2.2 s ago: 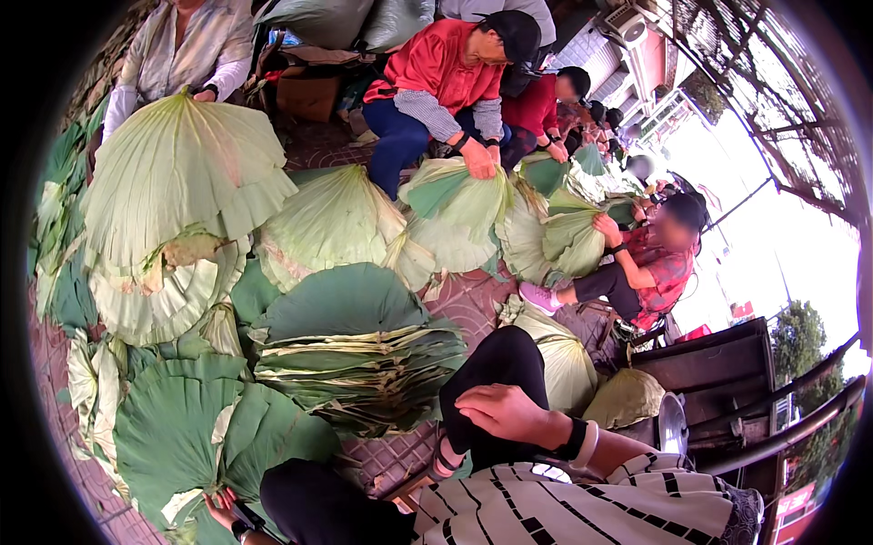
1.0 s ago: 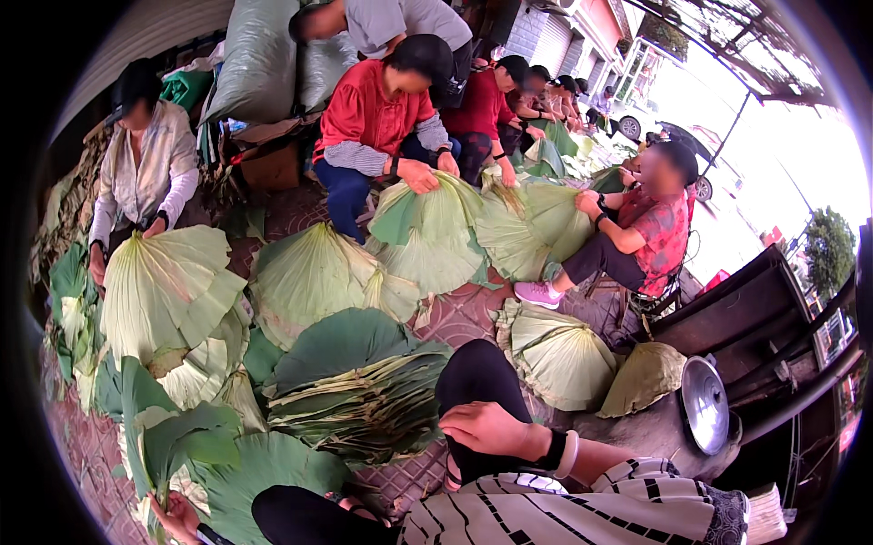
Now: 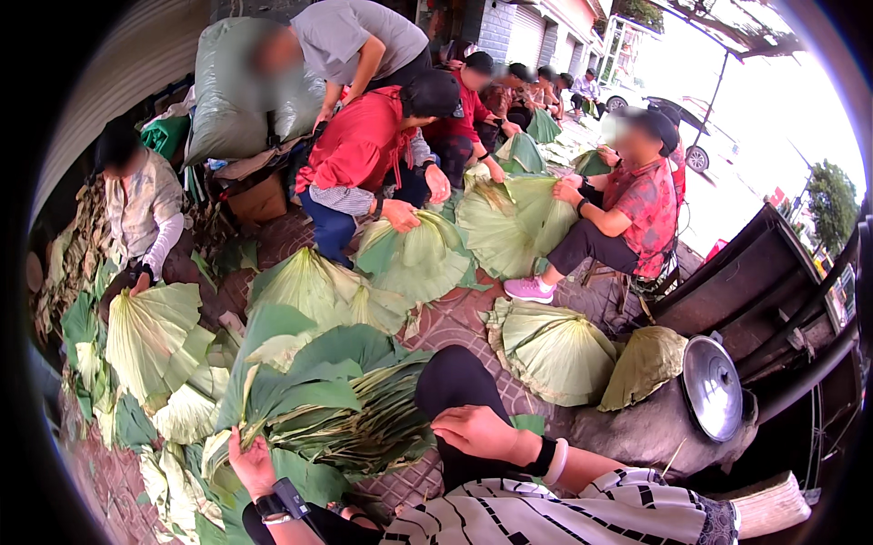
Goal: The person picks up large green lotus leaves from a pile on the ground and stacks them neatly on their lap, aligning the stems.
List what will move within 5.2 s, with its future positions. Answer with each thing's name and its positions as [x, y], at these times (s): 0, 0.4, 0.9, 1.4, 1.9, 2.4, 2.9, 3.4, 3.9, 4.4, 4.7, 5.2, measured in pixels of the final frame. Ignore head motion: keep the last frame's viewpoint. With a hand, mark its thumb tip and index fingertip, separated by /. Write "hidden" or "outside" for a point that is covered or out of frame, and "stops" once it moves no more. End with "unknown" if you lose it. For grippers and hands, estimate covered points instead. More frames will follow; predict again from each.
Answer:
bunch of folded green lotus leaves: [284, 375] [274, 383] [257, 396] [258, 398] [259, 396] [259, 399] [262, 403] [255, 419] [244, 432] [249, 429] [239, 430] [225, 418]
folded green lotus leaf: hidden hidden hidden hidden hidden hidden hidden hidden hidden [221, 401] [245, 335] [296, 367]
left hand: [231, 432]/[235, 427] [237, 432]/[237, 426] [236, 434]/[238, 432] [237, 436]/[239, 433] [238, 436]/[240, 434] [239, 438]/[241, 438] [239, 438]/[241, 436] [250, 444]/[247, 439] [270, 450]/[264, 438] [246, 440]/[246, 436] [215, 448]/[217, 443] [201, 452]/[203, 445]
right hand: [441, 436]/[439, 429] [431, 427]/[428, 423] [442, 395]/[434, 404] [442, 397]/[433, 404] [443, 399]/[435, 406] [443, 402]/[434, 408] [442, 402]/[433, 407] [337, 424]/[327, 407] [288, 455]/[268, 421] [306, 337]/[304, 328] [319, 285]/[318, 274] [343, 380]/[338, 378]

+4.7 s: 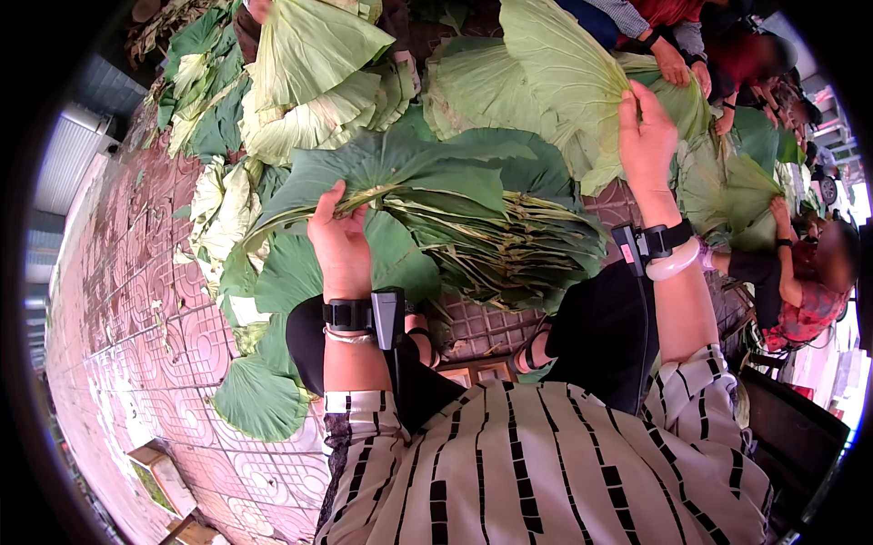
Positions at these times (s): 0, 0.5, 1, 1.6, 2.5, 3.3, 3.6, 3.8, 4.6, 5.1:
bunch of folded green lotus leaves: [382, 180] [369, 155] [393, 147] [403, 142] [424, 171] [389, 172] [389, 171] [390, 169] [388, 163] [400, 161]
folded green lotus leaf: [566, 82] [514, 151] [520, 132] [520, 132] hidden hidden hidden hidden hidden hidden
folded green lotus leaf: hidden hidden hidden hidden [516, 124] [499, 155] [496, 149] [509, 124] [510, 157] [514, 149]
left hand: [331, 188]/[337, 182] [305, 186]/[313, 178] [345, 165]/[353, 159] [429, 162]/[424, 164] [402, 168]/[406, 164] [346, 170]/[347, 168] [344, 170]/[347, 167] [345, 169]/[347, 166] [334, 170]/[340, 166] [378, 162]/[374, 162]
right hand: [625, 99]/[626, 87] [520, 191]/[514, 185] [523, 150]/[521, 139] [456, 199]/[454, 146] [583, 97]/[583, 86] [523, 187]/[516, 180] [546, 149]/[538, 139] [582, 136]/[578, 124] [517, 193]/[519, 189] [469, 169]/[474, 130]

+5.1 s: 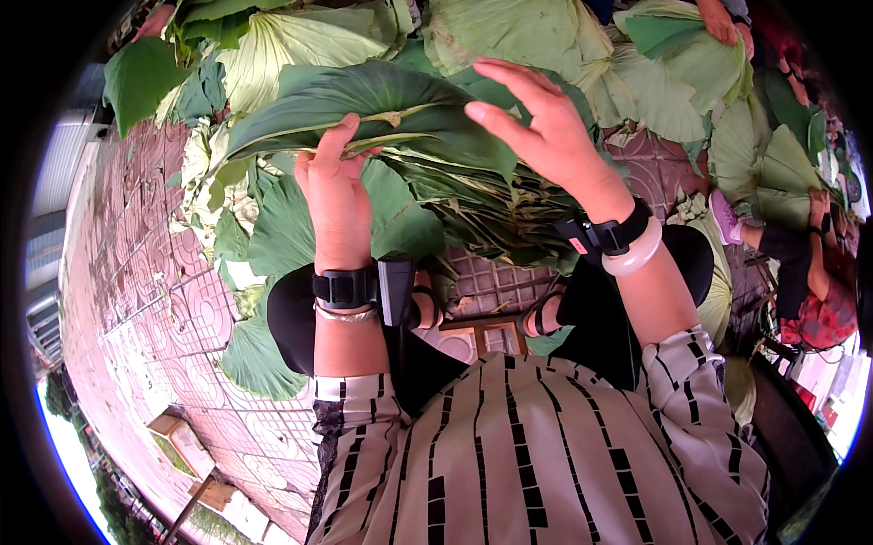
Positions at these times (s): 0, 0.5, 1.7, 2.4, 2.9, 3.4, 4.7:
bunch of folded green lotus leaves: [375, 116] [380, 112] [366, 132] [357, 113] [382, 121] [365, 114] [355, 119]
folded green lotus leaf: hidden [398, 45] [501, 96] stops
folded green lotus leaf: hidden hidden hidden hidden [363, 65] [357, 73] [506, 74]
left hand: [345, 121]/[343, 119] [399, 126]/[398, 120] [337, 129]/[339, 129] [387, 108]/[406, 135] [409, 129]/[408, 136] [435, 139]/[436, 127] [331, 134]/[348, 130]
right hand: [464, 122]/[472, 71] [483, 95]/[490, 96] [536, 120]/[541, 117] [432, 145]/[424, 108] [495, 80]/[489, 92] [445, 125]/[448, 96] [550, 126]/[544, 115]

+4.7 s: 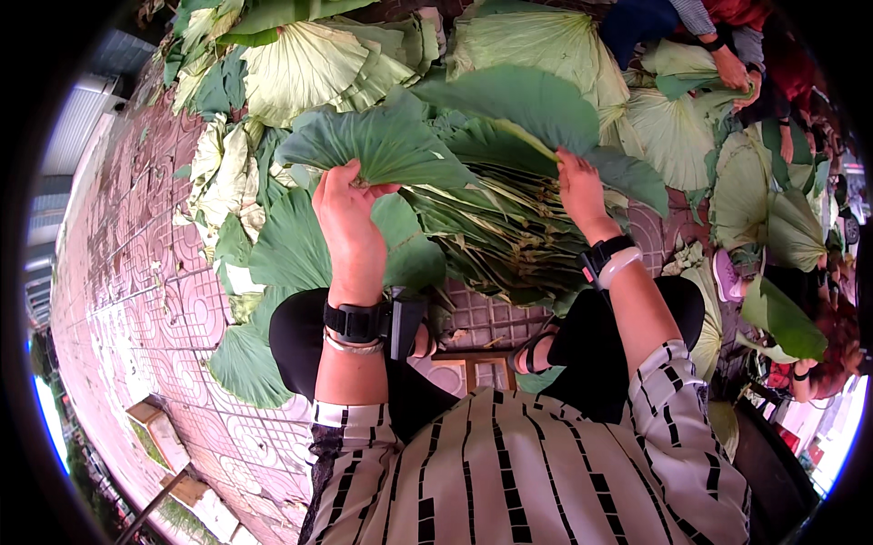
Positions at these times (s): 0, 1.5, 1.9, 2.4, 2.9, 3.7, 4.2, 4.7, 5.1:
bunch of folded green lotus leaves: [375, 147] [606, 82] [534, 101] [508, 136] stops
folded green lotus leaf: [525, 116] [500, 135] [500, 135] hidden hidden hidden hidden hidden hidden
fan-shaped green lotus leaf: [307, 243] [307, 243] [307, 243] [307, 243] [307, 243] [332, 226] [332, 217] [252, 224] [302, 153]
left hand: [352, 163]/[369, 161] [430, 158]/[452, 153] [440, 162]/[458, 155] [428, 152]/[450, 145] [236, 289]/[245, 271] [328, 274]/[334, 277] [321, 273]/[325, 279] [211, 268]/[215, 262] [271, 195]/[278, 189]
right hand: [561, 172]/[557, 160] [652, 81]/[653, 57] [561, 151]/[560, 134] [594, 156]/[593, 160] [674, 179]/[654, 177] [640, 230]/[624, 233] [626, 247]/[614, 248] [606, 247]/[594, 237] [511, 257]/[534, 170]

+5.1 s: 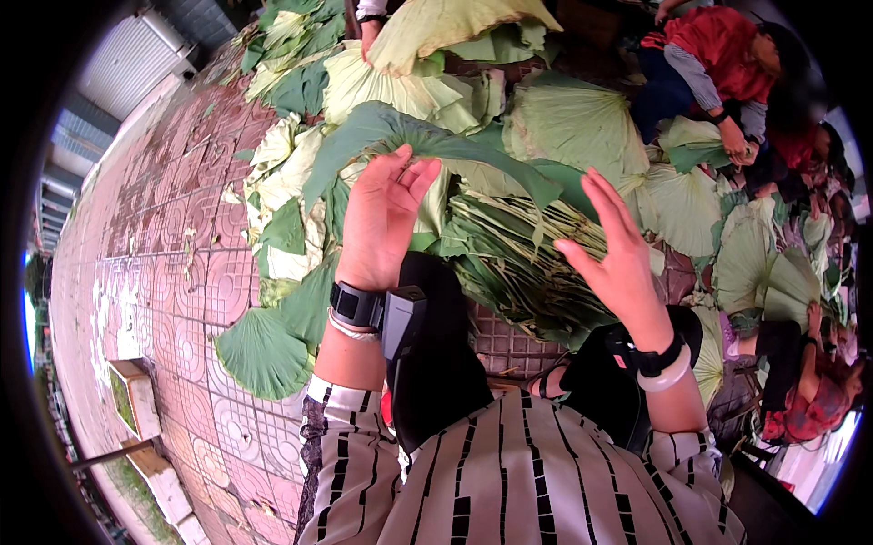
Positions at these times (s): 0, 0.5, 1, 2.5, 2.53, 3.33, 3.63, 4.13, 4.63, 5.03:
fan-shaped green lotus leaf: [416, 143] [572, 145] [582, 191] [589, 178] [589, 178] [576, 177] [567, 170] [571, 175] [571, 184] [571, 184]
left hand: [402, 154]/[407, 154] [555, 154]/[549, 153] [572, 215]/[570, 215] [540, 139]/[544, 144] [549, 155]/[552, 161] [550, 195]/[558, 193] [549, 192]/[556, 183] [549, 196]/[555, 185] [545, 207]/[550, 206] [543, 213]/[551, 212]
right hand: [556, 239]/[577, 178] [658, 194]/[658, 160] [635, 231]/[638, 223] [616, 224]/[615, 223] [613, 224]/[612, 224] [601, 222]/[597, 206] [596, 234]/[588, 230] stops

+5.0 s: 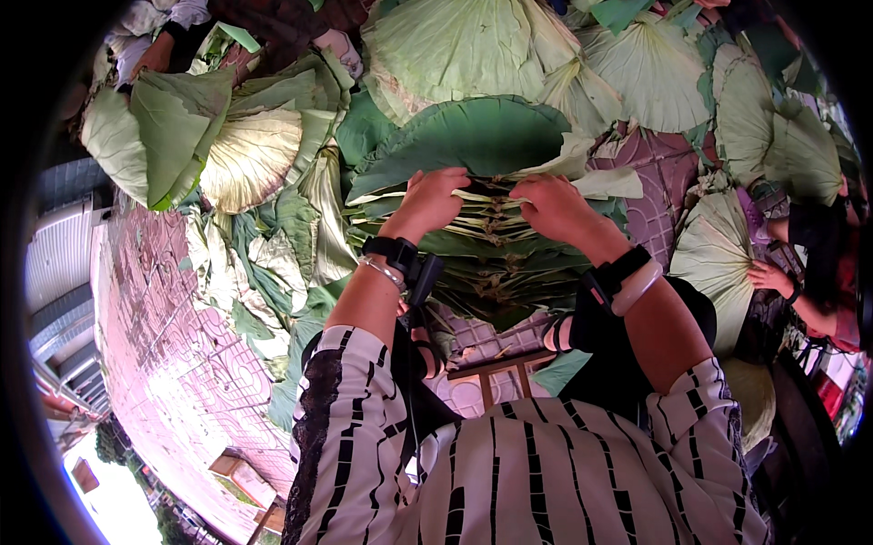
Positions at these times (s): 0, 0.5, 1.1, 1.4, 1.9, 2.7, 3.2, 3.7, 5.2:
fan-shaped green lotus leaf: [475, 136] [442, 122] [464, 125] [460, 126] [448, 125] [439, 126] [449, 128] stops
left hand: [452, 200]/[466, 186] [451, 171]/[449, 141] [449, 179]/[457, 160] [451, 191]/[468, 170] [449, 180]/[461, 162] [461, 174]/[462, 156] [466, 186]/[468, 166] [464, 181]/[469, 159] [456, 187]/[457, 174]
right hand: [530, 206]/[519, 199] [529, 202]/[520, 196] [531, 179]/[520, 170] [530, 178]/[521, 169] [528, 200]/[519, 196] [528, 218]/[523, 220] [530, 181]/[521, 171] [531, 177]/[525, 168] [519, 234]/[510, 230]

